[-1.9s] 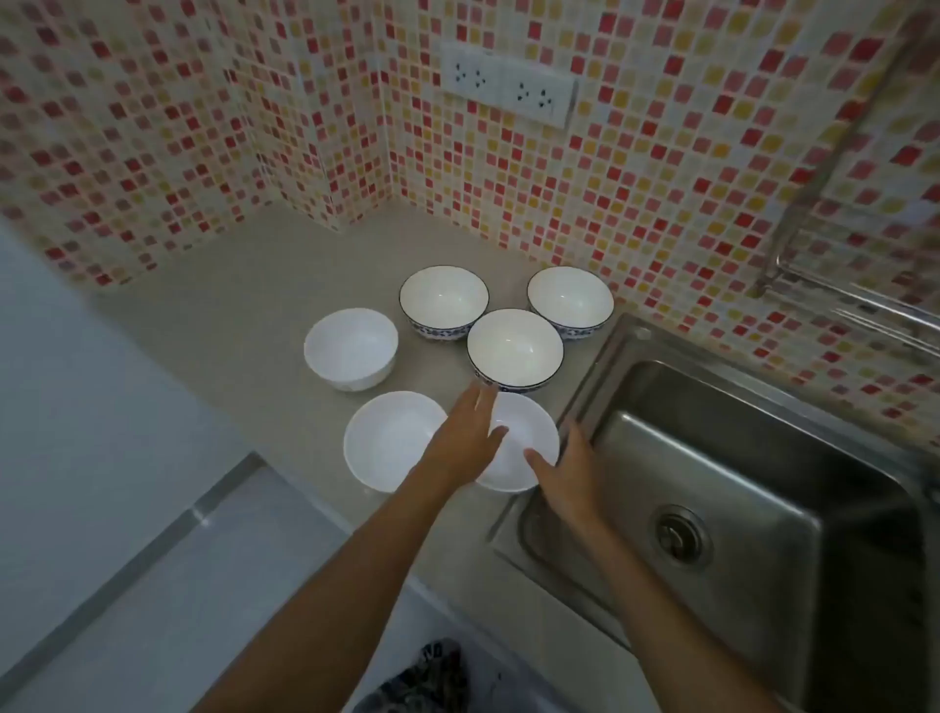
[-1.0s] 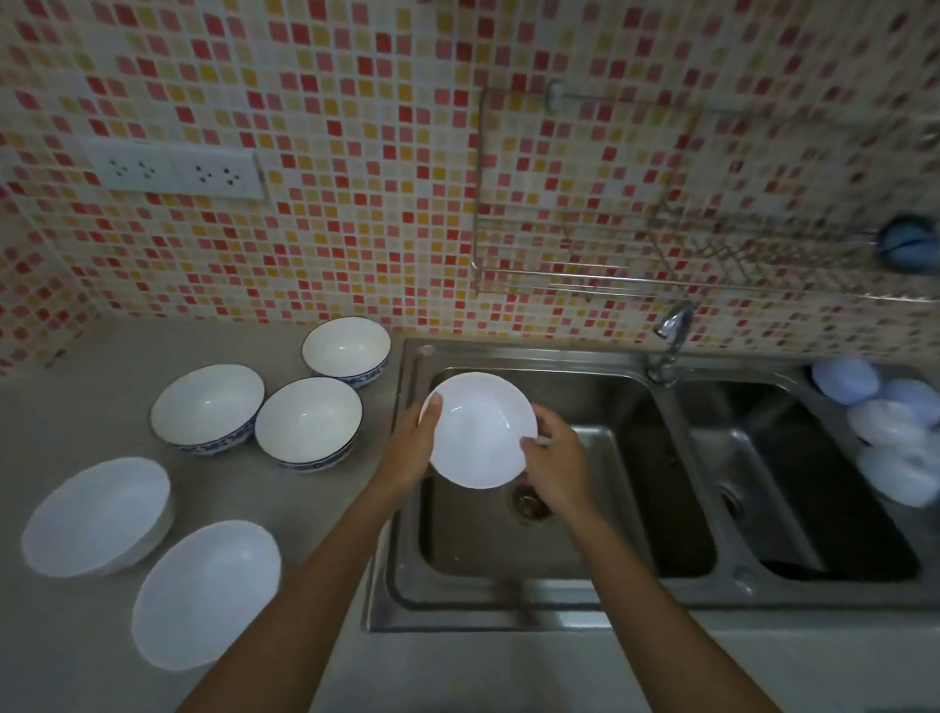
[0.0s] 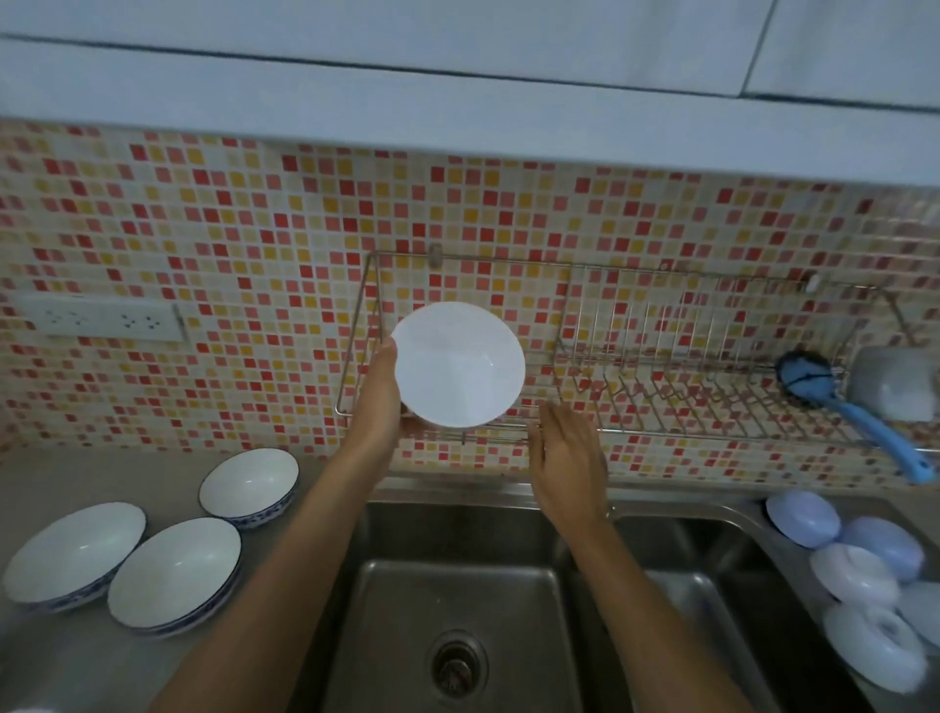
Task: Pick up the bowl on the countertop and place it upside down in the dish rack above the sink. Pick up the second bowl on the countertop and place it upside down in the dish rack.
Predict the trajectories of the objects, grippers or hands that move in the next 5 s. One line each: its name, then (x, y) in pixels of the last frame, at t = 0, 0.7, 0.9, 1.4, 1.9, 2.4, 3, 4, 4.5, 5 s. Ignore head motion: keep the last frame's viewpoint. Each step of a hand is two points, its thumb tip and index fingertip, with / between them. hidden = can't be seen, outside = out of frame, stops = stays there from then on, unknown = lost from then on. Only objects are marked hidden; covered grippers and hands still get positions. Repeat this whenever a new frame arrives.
white bowl with bear print: (457, 365) (521, 379) (518, 383) (511, 386) (511, 379) (504, 380) stops
white bowl with cartoon print: outside outside outside outside outside outside outside (227, 510) (354, 367) (429, 358)
left hand: (395, 338)/(408, 339) (531, 417)/(530, 353) (524, 421)/(529, 354) (511, 403)/(520, 364) (499, 402)/(506, 369) (414, 472)/(412, 424) outside (140, 489)/(160, 478) (301, 332)/(319, 339) (440, 383)/(431, 324)
right hand: (534, 424)/(544, 410) (540, 428)/(547, 407) (541, 426)/(546, 407) (540, 430)/(547, 409) (537, 431)/(546, 408) (451, 495)/(481, 446) outside/(105, 683) (266, 504)/(277, 485) (452, 376)/(469, 362) (475, 404)/(525, 376)

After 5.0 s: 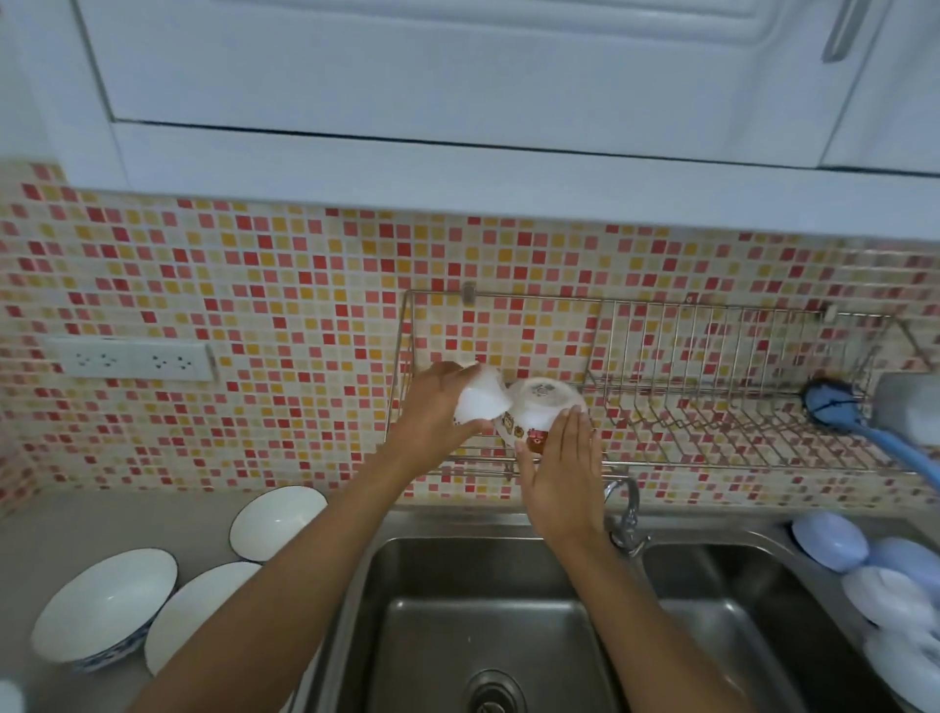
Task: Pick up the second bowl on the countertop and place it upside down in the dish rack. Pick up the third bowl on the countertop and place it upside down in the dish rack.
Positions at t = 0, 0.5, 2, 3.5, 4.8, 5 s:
white bowl with cartoon print: (473, 395) (453, 412) (437, 405) stops
white bowl with bear print: (9, 697) (9, 697) (9, 697) outside (526, 358) (558, 371)
left hand: (490, 421)/(477, 363) (473, 444)/(476, 392) (444, 473)/(434, 429) outside (541, 378)/(507, 327) (570, 411)/(558, 343)
right hand: (525, 441)/(568, 411) (525, 440)/(565, 415) (498, 466)/(532, 430) outside/(60, 670) (560, 446)/(612, 417) (559, 448)/(611, 423)

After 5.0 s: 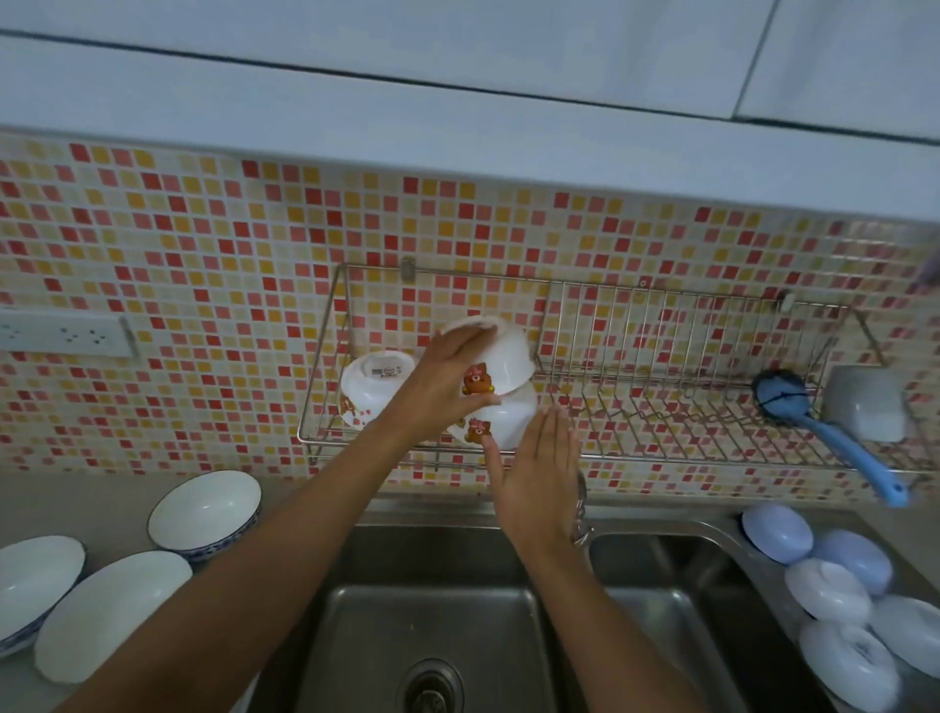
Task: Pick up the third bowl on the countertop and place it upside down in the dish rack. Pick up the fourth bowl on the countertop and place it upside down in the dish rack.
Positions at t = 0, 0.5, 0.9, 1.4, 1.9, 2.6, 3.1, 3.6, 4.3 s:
white bowl with bear print: (489, 356) (497, 387) (491, 392) stops
left hand: (500, 398)/(491, 325) (491, 431)/(502, 362) (470, 405)/(470, 353) (400, 406)/(391, 372) (479, 394)/(475, 360) (502, 412)/(485, 361) (422, 472)/(425, 427) (47, 666)/(28, 658) (64, 628)/(70, 635)
right hand: (488, 438)/(548, 412) (488, 441)/(545, 416) (489, 441)/(543, 413) (488, 443)/(524, 406) (488, 438)/(535, 409) (493, 442)/(531, 420) (455, 520)/(492, 475) (164, 637)/(225, 583) (162, 646)/(180, 605)

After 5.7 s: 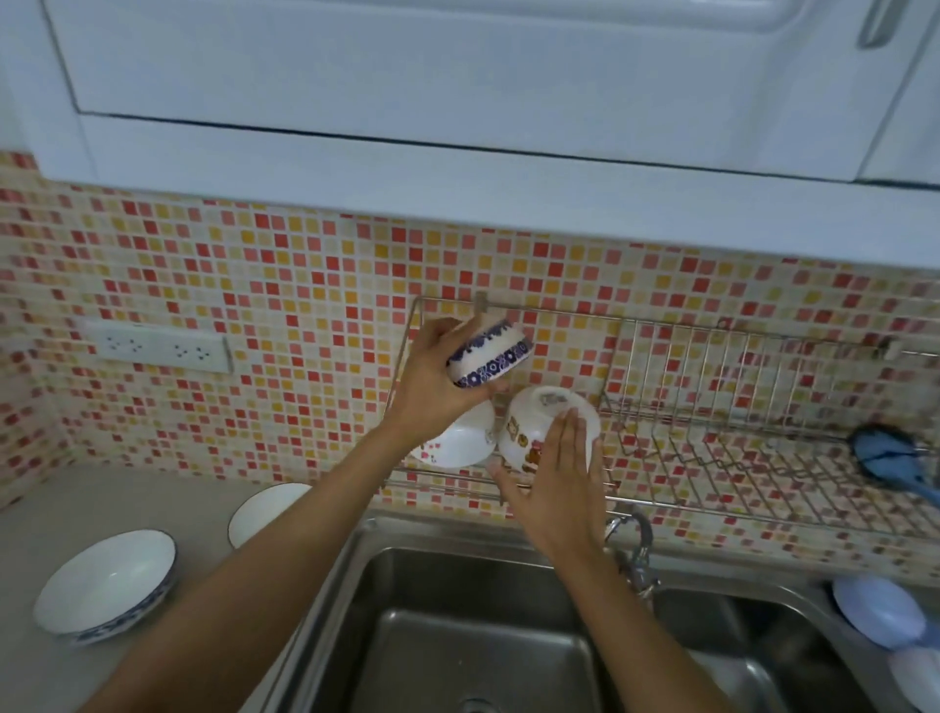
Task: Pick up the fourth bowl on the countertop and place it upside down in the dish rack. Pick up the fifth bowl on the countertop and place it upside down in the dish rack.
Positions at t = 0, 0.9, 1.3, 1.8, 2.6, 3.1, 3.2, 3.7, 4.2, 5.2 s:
blue-patterned bowl: (482, 350) (460, 415) (461, 420) (461, 422) (449, 421) stops
blue-patterned bowl: (264, 513) (264, 513) (264, 513) (264, 513) (264, 513) (281, 523) (287, 524) (280, 552) (286, 519) (558, 356)
left hand: (503, 383)/(481, 319) (476, 464)/(482, 390) (474, 456)/(476, 400) (464, 426)/(458, 391) (191, 574)/(193, 549) (241, 523)/(227, 528) (244, 538)/(234, 539) (232, 579)/(238, 573) (212, 498)/(242, 492) (550, 335)/(520, 296)
right hand: (496, 460)/(565, 411) (495, 464)/(562, 417) (495, 465)/(562, 417) (496, 465)/(563, 417) (291, 607)/(320, 557) (284, 535)/(326, 524) (290, 547)/(324, 538) (294, 582)/(308, 563) (332, 529)/(330, 535) (550, 472)/(622, 433)

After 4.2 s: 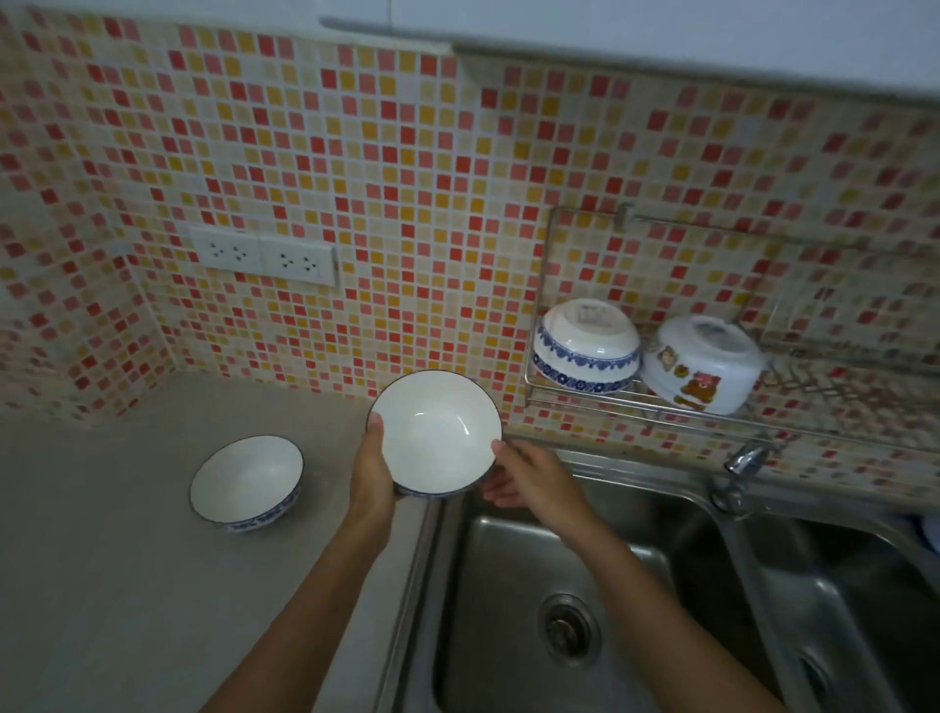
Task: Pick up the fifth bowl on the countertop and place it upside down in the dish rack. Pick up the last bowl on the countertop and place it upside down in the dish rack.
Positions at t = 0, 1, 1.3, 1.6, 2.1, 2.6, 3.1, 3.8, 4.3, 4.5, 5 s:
blue-patterned bowl: (435, 432) (745, 277) (763, 296) (726, 332) (721, 350) (704, 354) (716, 357) (707, 353) stops
left hand: (377, 408)/(392, 404) (764, 251)/(720, 205) (792, 342)/(785, 258) (749, 389)/(759, 316) (744, 391)/(760, 325) (690, 389)/(728, 335) (744, 370)/(728, 326) (651, 359)/(630, 329) (445, 462)/(441, 427) (286, 467)/(274, 442) (209, 506)/(207, 508)
right hand: (494, 444)/(485, 449) (718, 399)/(792, 363) (721, 399)/(792, 366) (729, 399)/(796, 363) (727, 399)/(797, 366) (779, 384)/(795, 346) (782, 391)/(787, 363) (790, 397)/(787, 368) (523, 478)/(526, 450) (381, 500)/(384, 490) (275, 499)/(298, 496)

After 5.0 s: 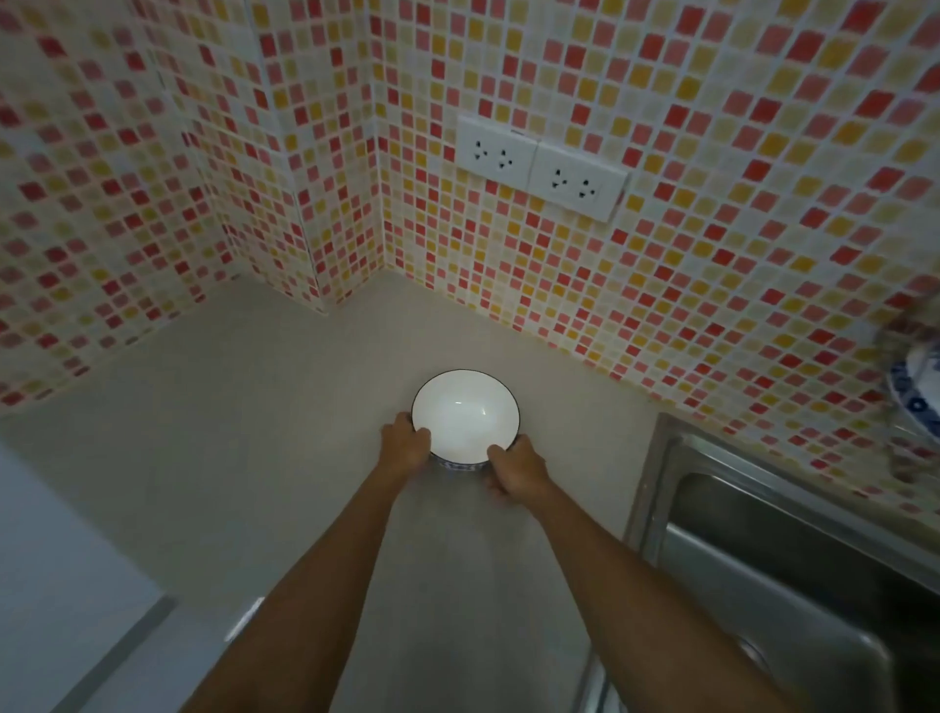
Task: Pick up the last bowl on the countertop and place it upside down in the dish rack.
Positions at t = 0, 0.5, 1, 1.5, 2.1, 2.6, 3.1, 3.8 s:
blue-patterned bowl: (466, 419) (510, 441) (820, 529) outside outside outside outside outside
left hand: (426, 433)/(414, 427) (473, 434)/(462, 422) (671, 408)/(667, 397) outside outside outside outside outside
right hand: (488, 448)/(504, 447) (538, 481)/(541, 461) (751, 526)/(753, 491) outside outside outside outside outside

